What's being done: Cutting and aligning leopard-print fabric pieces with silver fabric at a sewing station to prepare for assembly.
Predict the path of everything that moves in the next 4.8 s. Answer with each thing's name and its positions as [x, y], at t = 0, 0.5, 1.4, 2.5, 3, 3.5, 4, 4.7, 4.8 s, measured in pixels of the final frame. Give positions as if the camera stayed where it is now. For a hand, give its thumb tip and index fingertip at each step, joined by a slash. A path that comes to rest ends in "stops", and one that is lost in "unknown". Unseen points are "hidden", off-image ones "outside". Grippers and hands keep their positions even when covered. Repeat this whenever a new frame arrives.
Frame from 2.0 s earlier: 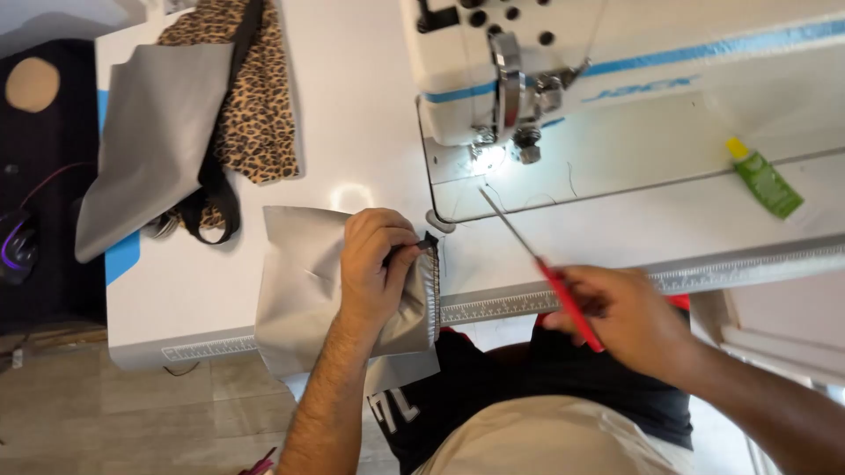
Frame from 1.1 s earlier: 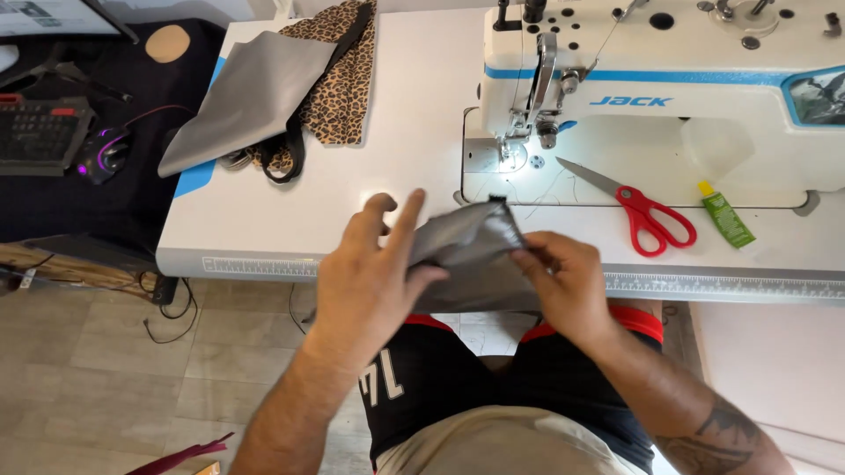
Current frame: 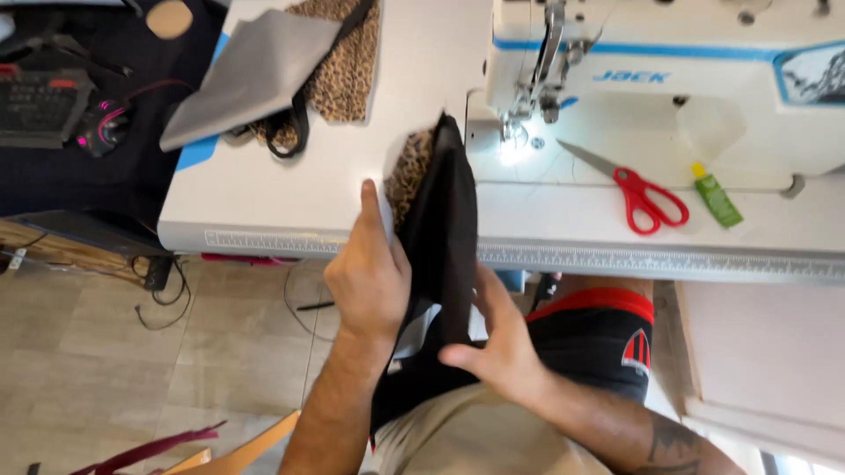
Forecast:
leopard-print logo panel with zipper and silver lining: [433, 231] [337, 295] [401, 227] [436, 222] [379, 223] [419, 200] [415, 189] [417, 180] [419, 181]
left hand: [376, 227]/[367, 179] [247, 310]/[249, 286] [408, 256]/[408, 229] [387, 136]/[383, 111] [416, 125]/[419, 97] [482, 146]/[482, 122] [474, 140]/[473, 122] [493, 145]/[481, 141] [495, 147]/[480, 143]
right hand: [446, 366]/[472, 262] [455, 171]/[457, 168] [477, 219]/[479, 208] [526, 224]/[525, 227] [411, 286]/[391, 284] [604, 167]/[619, 140] [522, 159]/[534, 169] [514, 151]/[517, 153] [514, 151]/[518, 154]

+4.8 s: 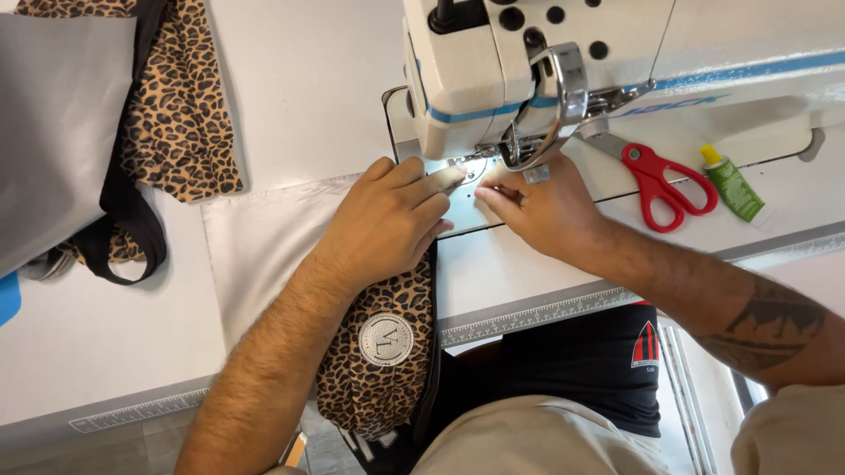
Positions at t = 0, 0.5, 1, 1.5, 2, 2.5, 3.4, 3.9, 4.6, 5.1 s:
leopard-print logo panel with zipper and silver lining: [364, 309] [366, 311] [367, 299] [372, 310] [408, 313] [425, 316] [422, 300] [409, 280] [411, 285] [404, 295]
left hand: [461, 222]/[436, 215] [480, 239]/[436, 217] [400, 185]/[414, 186] [375, 165]/[400, 159] [368, 193]/[396, 180] [463, 224]/[451, 194] [437, 198]/[453, 188] [424, 170]/[430, 170] [397, 198]/[408, 162] [359, 334]/[332, 290]
right hand: [479, 190]/[484, 189] [484, 192]/[488, 190] [552, 164]/[550, 172] [462, 281]/[446, 267] [491, 290]/[472, 269] [504, 282]/[494, 261] [497, 243]/[475, 221] [488, 225]/[463, 192] [524, 275]/[519, 258] [497, 361]/[510, 368]

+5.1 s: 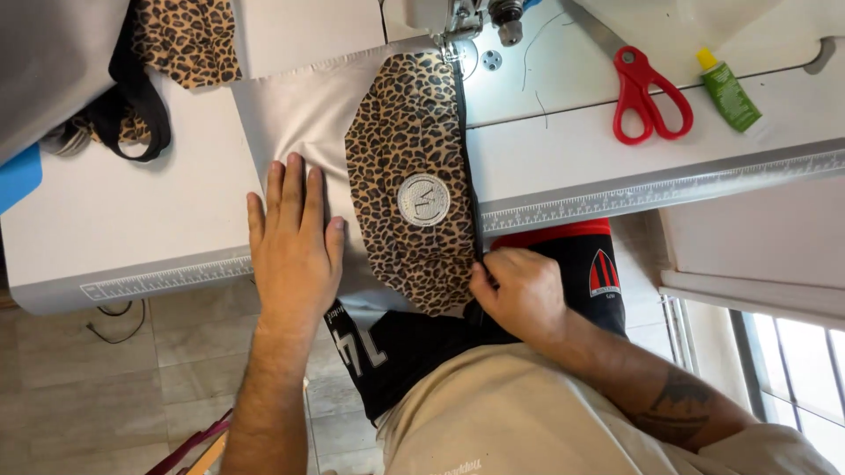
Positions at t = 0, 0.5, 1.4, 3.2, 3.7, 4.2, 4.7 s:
leopard-print logo panel with zipper and silver lining: [385, 185] [396, 193] [411, 192] [390, 164] [394, 162] [393, 177] [390, 175]
left hand: [339, 211]/[315, 169] [339, 220]/[314, 172] [432, 145]/[437, 130] [462, 102]/[460, 64] [462, 101]/[461, 65] [467, 107]/[458, 64] [465, 133]/[457, 75]
right hand: [473, 263]/[486, 272] [499, 262]/[502, 263] [486, 294]/[486, 287] [732, 108]/[730, 86] unknown

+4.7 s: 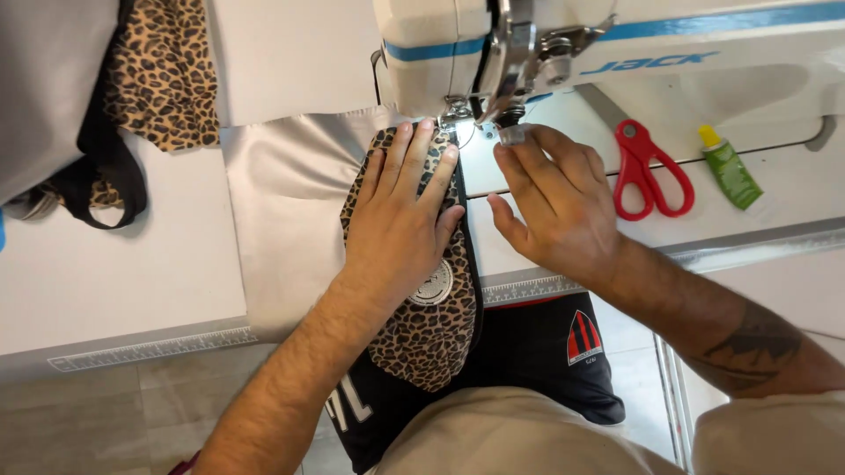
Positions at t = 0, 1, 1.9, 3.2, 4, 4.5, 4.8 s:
leopard-print logo panel with zipper and silver lining: [380, 251] [383, 241] [382, 238] [387, 232] [385, 213] stops
left hand: [460, 206]/[453, 148] [460, 200]/[453, 146] [462, 200]/[455, 144] [470, 236]/[416, 132] [463, 252]/[405, 148] [461, 265]/[408, 160] [461, 265]/[408, 160]
right hand: [488, 191]/[499, 148] [470, 191]/[501, 137] [480, 196]/[493, 155] [468, 233]/[450, 198] [483, 273]/[474, 259] [481, 250]/[461, 216] [480, 250]/[465, 220]

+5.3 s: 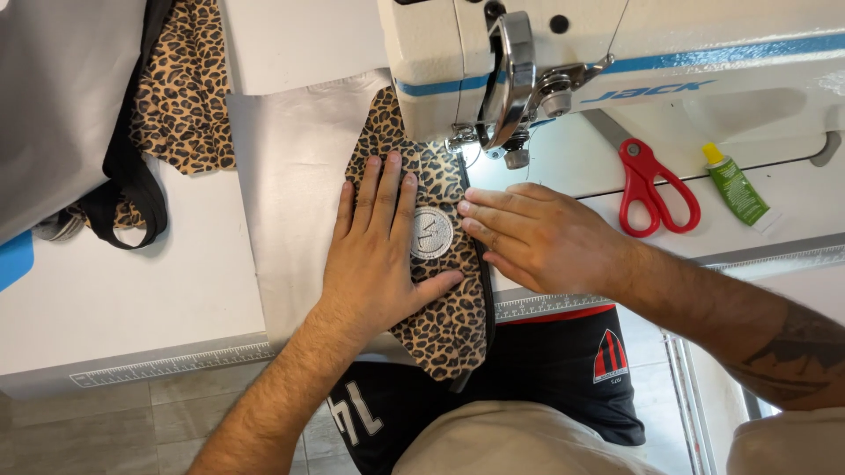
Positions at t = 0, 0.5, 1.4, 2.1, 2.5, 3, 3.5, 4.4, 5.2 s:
leopard-print logo panel with zipper and silver lining: [392, 228] [386, 200] [380, 193] [373, 155] [361, 117] [356, 116] [354, 115] [352, 97] [349, 65]
left hand: [463, 274]/[413, 172] [453, 244]/[405, 139] [474, 297]/[432, 200] [467, 252]/[423, 157] [461, 215]/[413, 116] [458, 215]/[415, 140] [449, 234]/[427, 154] [445, 211]/[413, 121] [432, 168]/[413, 74]
right hand: [481, 256]/[463, 224] [478, 232]/[457, 193] [488, 323]/[472, 304] [483, 295]/[468, 255] [479, 259]/[460, 216] [480, 273]/[466, 251] [485, 273]/[473, 239] [477, 258]/[462, 218] [470, 232]/[458, 195]

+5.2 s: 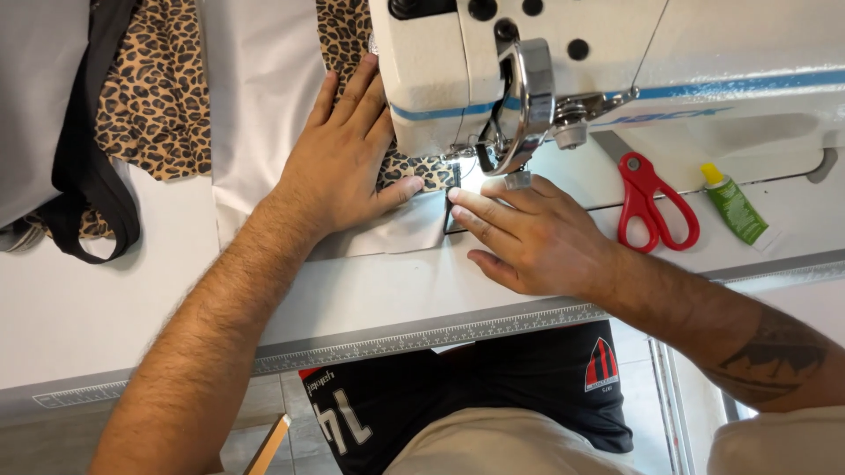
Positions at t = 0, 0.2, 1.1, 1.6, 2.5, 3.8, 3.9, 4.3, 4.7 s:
leopard-print logo panel with zipper and silver lining: [338, 69] [338, 66] [334, 35] [362, 43] [332, 274] [321, 251] [322, 249] [317, 246] [313, 231]
left hand: [427, 181]/[407, 78] [427, 180]/[408, 77] [419, 155]/[409, 54] outside [216, 422]/outside [437, 239]/[434, 178] [436, 238]/[435, 176] [432, 232]/[429, 172] [428, 217]/[422, 160]
right hand: [466, 248]/[454, 209] [467, 247]/[455, 207] [469, 248]/[458, 209] [480, 244]/[462, 214] [508, 275]/[503, 263] [467, 281]/[450, 238] [468, 280]/[450, 236] [465, 273]/[447, 229] [463, 265]/[442, 216]

